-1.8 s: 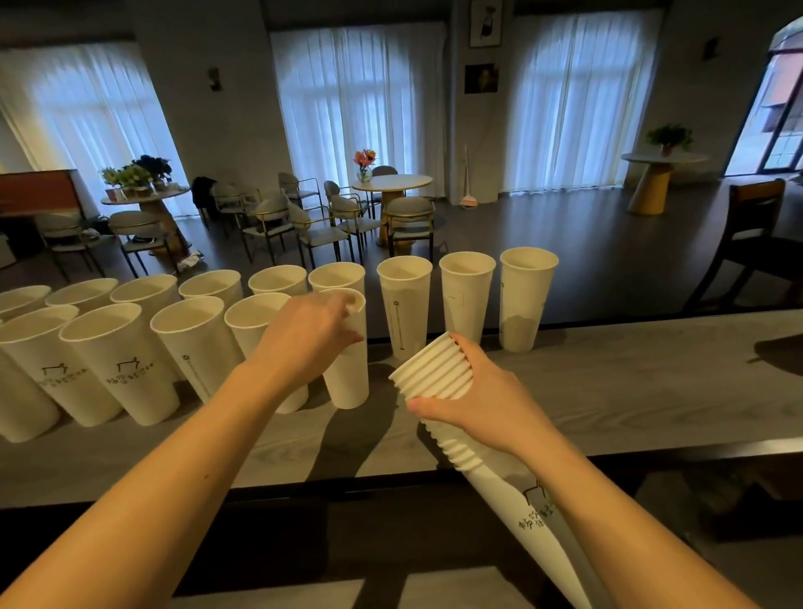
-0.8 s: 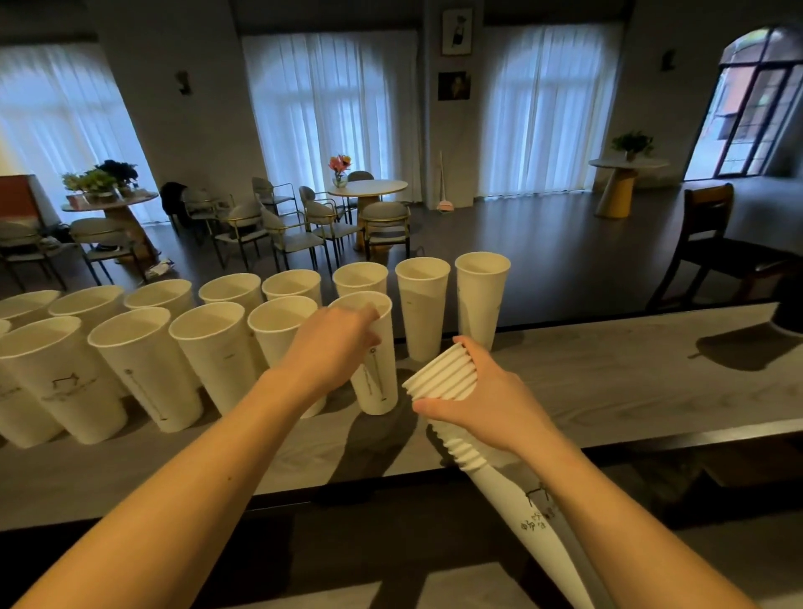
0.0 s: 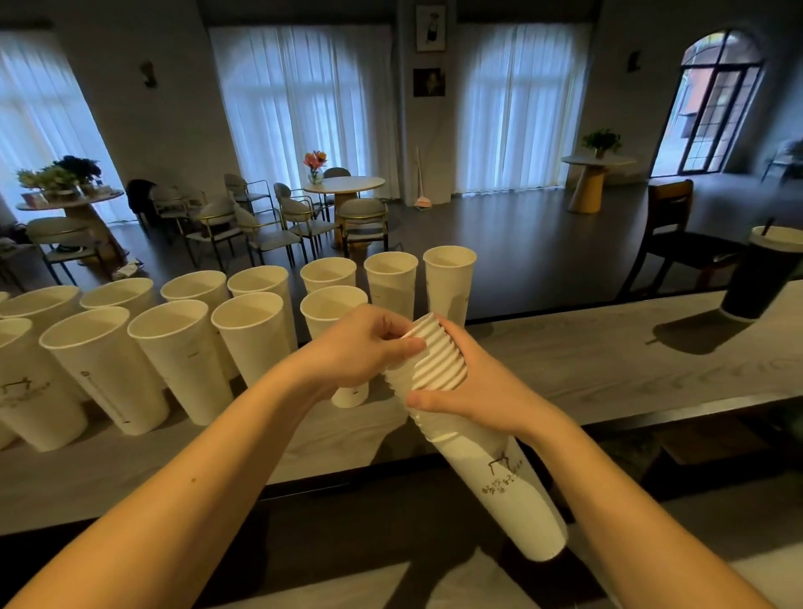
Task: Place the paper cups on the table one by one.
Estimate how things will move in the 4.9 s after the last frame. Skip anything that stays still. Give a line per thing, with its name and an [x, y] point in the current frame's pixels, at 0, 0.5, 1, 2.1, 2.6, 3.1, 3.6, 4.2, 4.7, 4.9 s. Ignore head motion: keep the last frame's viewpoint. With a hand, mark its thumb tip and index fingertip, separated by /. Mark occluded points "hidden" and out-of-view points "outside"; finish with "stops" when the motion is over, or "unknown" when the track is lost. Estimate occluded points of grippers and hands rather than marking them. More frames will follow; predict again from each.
stack of white paper cups: [479, 446] [531, 469] [525, 451] [575, 472] [469, 491] [114, 537] outside outside outside outside
white paper cup: [414, 339] [420, 314] [402, 342] [397, 330] stops
white paper cup: hidden hidden hidden hidden [420, 363] [62, 402] outside outside outside outside
left hand: [426, 337]/[431, 357] [435, 287]/[423, 277] [433, 318]/[425, 283] [489, 311]/[488, 290] [428, 354]/[431, 381] [38, 391]/[37, 426] outside outside outside outside
right hand: [405, 400]/[427, 312] [461, 400]/[486, 332] [456, 386]/[490, 311] [499, 394]/[534, 340] [376, 407]/[407, 359] [13, 473]/[83, 373] outside outside outside outside

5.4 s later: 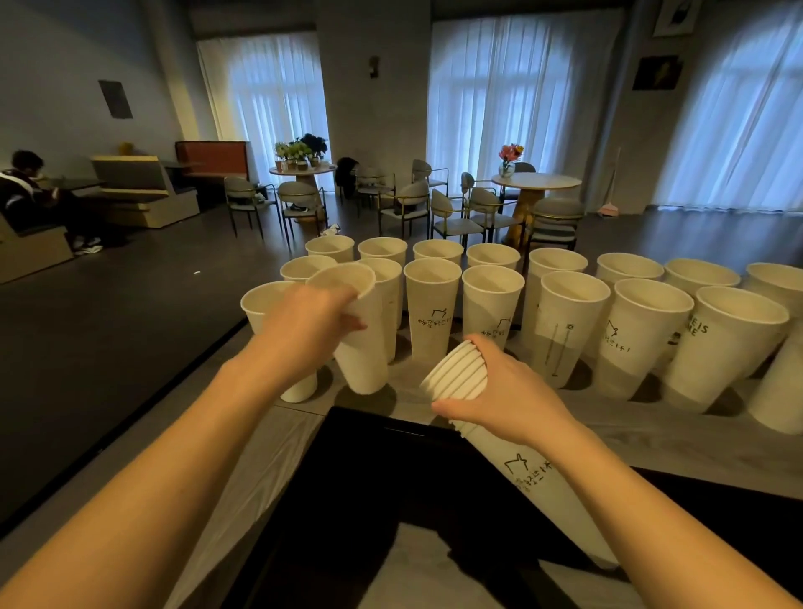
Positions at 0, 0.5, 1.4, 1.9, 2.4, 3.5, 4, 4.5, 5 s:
stack of white paper cups: [514, 458] [526, 456] [615, 471] [620, 463] [651, 458] [687, 481] [721, 510] [764, 499] outside
white paper cup: [355, 329] [352, 350] [343, 346] stops
white paper cup: hidden hidden [437, 330] [412, 349] [406, 341] stops
white paper cup: [491, 308] [491, 308] [491, 308] [491, 308] [494, 324] [504, 290] stops
white paper cup: hidden hidden hidden hidden hidden [583, 346] [501, 367] [499, 360] [499, 360]
white paper cup: hidden hidden hidden hidden hidden hidden hidden [684, 372] [671, 335]
left hand: [362, 315]/[357, 305] [368, 338]/[371, 300] [455, 317]/[448, 310] [442, 334]/[439, 296] [507, 309]/[514, 283] [592, 330]/[589, 324] [532, 356]/[526, 323] [698, 367]/[699, 397] [676, 308]/[655, 299]
right hand: [432, 403]/[460, 334] [445, 399]/[477, 325] [525, 415]/[545, 350] [532, 400]/[554, 334] [561, 394]/[583, 326] [582, 422]/[604, 367] [610, 436]/[636, 367] [645, 423]/[655, 344] [714, 447]/[712, 371]

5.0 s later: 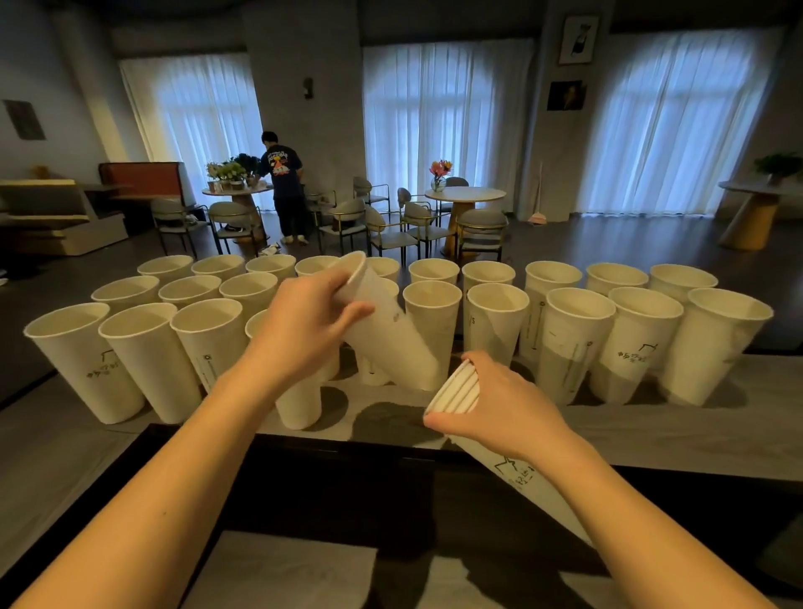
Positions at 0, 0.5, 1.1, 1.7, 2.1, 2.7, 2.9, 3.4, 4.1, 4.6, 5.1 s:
stack of white paper cups: [512, 462] [525, 466] [557, 453] [595, 465] [608, 464] [672, 472] [676, 477] [709, 476] [776, 518] outside outside
white paper cup: [386, 326] [362, 368] [353, 357] stops
white paper cup: hidden hidden [498, 366] [448, 372] [451, 363] stops
white paper cup: hidden hidden hidden hidden hidden [573, 348] [528, 370] [515, 360] stops
white paper cup: hidden hidden hidden hidden hidden hidden hidden hidden [628, 375] [607, 387] [603, 387]
left hand: [374, 303]/[366, 297] [384, 351]/[379, 323] [503, 372]/[510, 394] [462, 359]/[459, 335] [513, 333]/[502, 307] [556, 324]/[549, 328] [542, 355]/[535, 343] [645, 342]/[628, 313] [647, 354]/[640, 346] [633, 370]/[623, 363] [639, 377]/[623, 332]
right hand: [419, 419]/[452, 355] [437, 418]/[472, 350] [473, 416]/[491, 340] [513, 429]/[539, 354] [524, 427]/[553, 350] [580, 442]/[597, 371] [587, 441]/[609, 371] [609, 417]/[637, 349] [668, 453]/[698, 404] [691, 426]/[730, 369] [699, 419]/[741, 362]

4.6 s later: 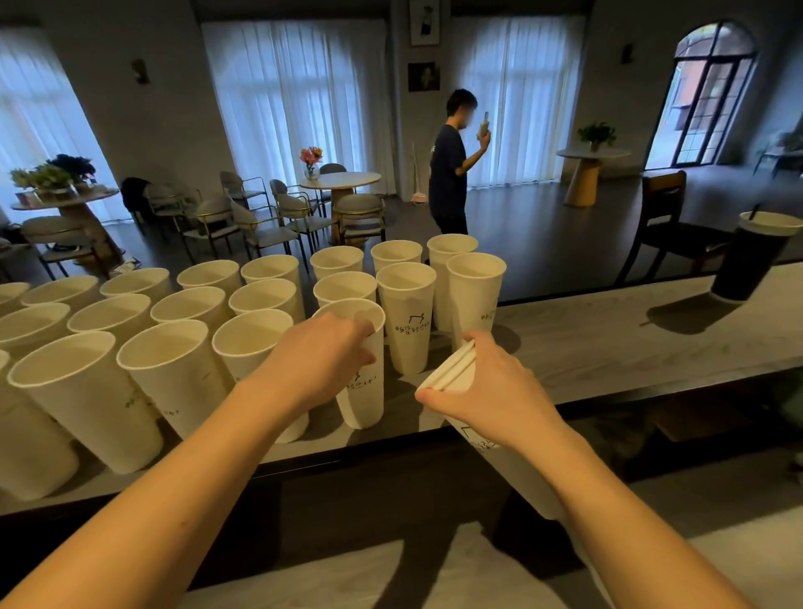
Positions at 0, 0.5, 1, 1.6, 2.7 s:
stack of white paper cups: [492, 439] [493, 431] [503, 420] [538, 353] [527, 325]
white paper cup: [358, 368] [350, 369] [341, 341] [341, 341] [352, 368]
white paper cup: hidden hidden [471, 343] [440, 349] [430, 346]
left hand: [375, 347]/[370, 341] [374, 353]/[365, 311] [474, 347]/[466, 374] [456, 325]/[454, 318] [372, 351]/[374, 316]
right hand: [414, 391]/[459, 327] [415, 384]/[462, 320] [427, 372]/[477, 291] [503, 307]/[553, 275] [414, 331]/[417, 288]

